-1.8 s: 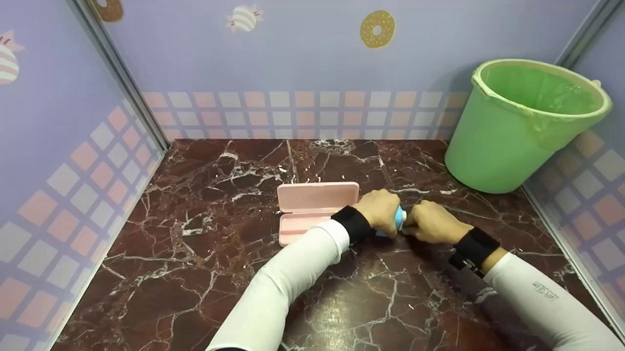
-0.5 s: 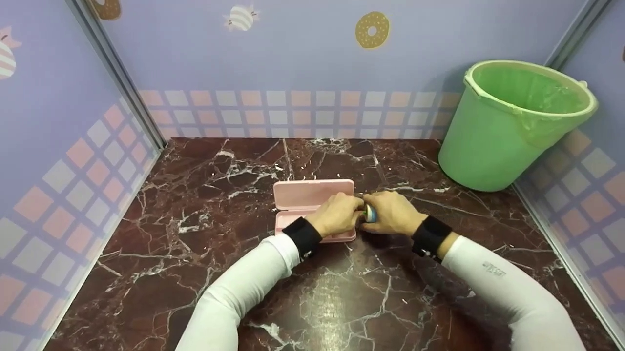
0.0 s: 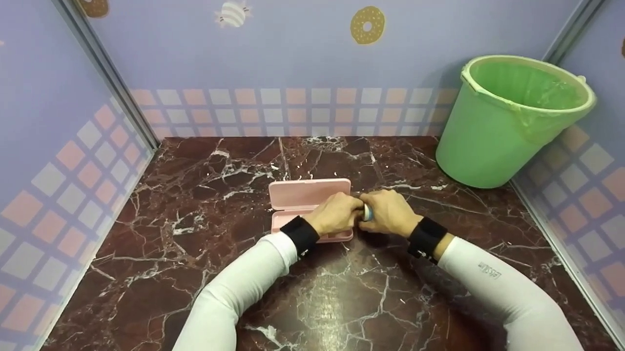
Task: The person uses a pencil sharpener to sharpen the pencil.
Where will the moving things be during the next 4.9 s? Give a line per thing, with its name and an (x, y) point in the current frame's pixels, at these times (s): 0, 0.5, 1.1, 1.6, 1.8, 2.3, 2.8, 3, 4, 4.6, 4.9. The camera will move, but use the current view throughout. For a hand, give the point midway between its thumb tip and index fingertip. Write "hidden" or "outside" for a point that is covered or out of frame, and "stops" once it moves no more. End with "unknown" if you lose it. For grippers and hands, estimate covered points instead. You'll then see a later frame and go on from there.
green pencil: hidden hidden hidden hidden (354, 211) (354, 212) (352, 211) (341, 207) (320, 198) (318, 198) (316, 208)
left hand: (355, 212) (354, 212) (352, 212) (351, 213) (350, 213) (351, 213) (350, 212) (343, 207) (316, 198) (316, 196) (312, 205)

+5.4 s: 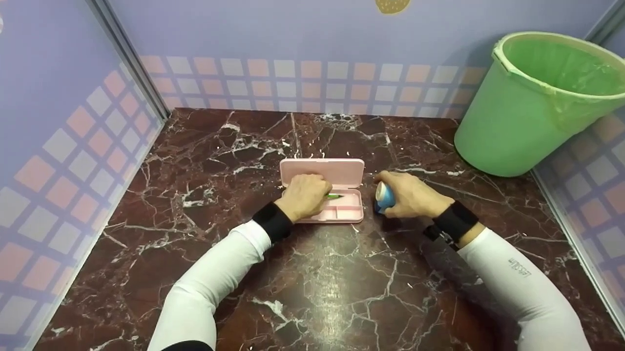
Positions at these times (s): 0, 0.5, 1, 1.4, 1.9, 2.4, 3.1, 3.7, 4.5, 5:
blue pencil sharpener: (387, 197) (386, 196) (390, 196) (393, 175) (388, 157) (372, 160) (366, 166) (365, 174) (361, 178) (361, 178)
green pencil: (328, 196) (329, 199) (317, 201) (308, 202) (308, 202) (308, 202) hidden hidden hidden hidden
left hand: (317, 192) (321, 196) (339, 191) (359, 186) (372, 176) (364, 169) (364, 165) (363, 174) (362, 181) (361, 180)
right hand: (378, 192) (380, 191) (387, 193) (390, 174) (387, 155) (368, 166) (373, 182) (369, 185) (363, 190) (365, 191)

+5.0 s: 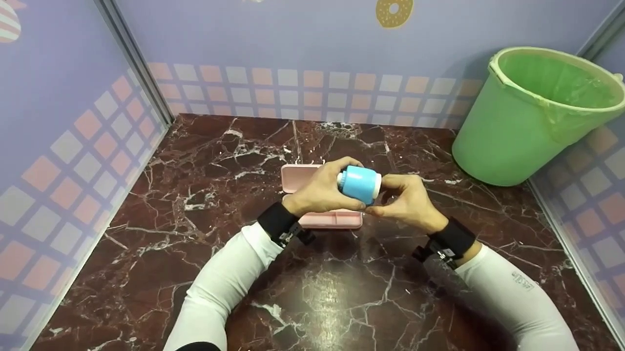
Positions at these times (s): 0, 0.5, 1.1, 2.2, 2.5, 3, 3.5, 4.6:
blue pencil sharpener: (360, 184) (346, 182) (345, 186) (347, 191) (350, 192) (350, 193) (355, 194) (354, 188)
translucent blue shavings drawer: (377, 200) (378, 195) (410, 179) (555, 74) (568, 78) (566, 78) hidden hidden
left hand: (360, 186) (347, 183) (346, 186) (348, 192) (350, 193) (350, 193) (354, 196) (356, 188)
right hand: (365, 196) (382, 196) (416, 178) (555, 74) (566, 78) (569, 79) (555, 66) unknown

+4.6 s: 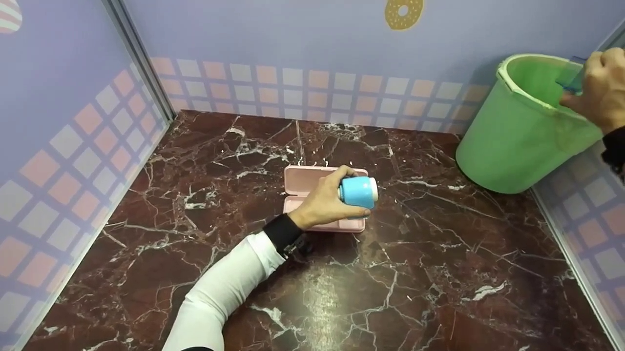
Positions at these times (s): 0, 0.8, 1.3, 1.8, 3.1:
blue pencil sharpener: (358, 192) (356, 187) (361, 189) (368, 195) (396, 206)
translucent blue shavings drawer: hidden (428, 171) (392, 199) (388, 205) hidden
left hand: (361, 192) (359, 186) (364, 188) (371, 193) (394, 205)

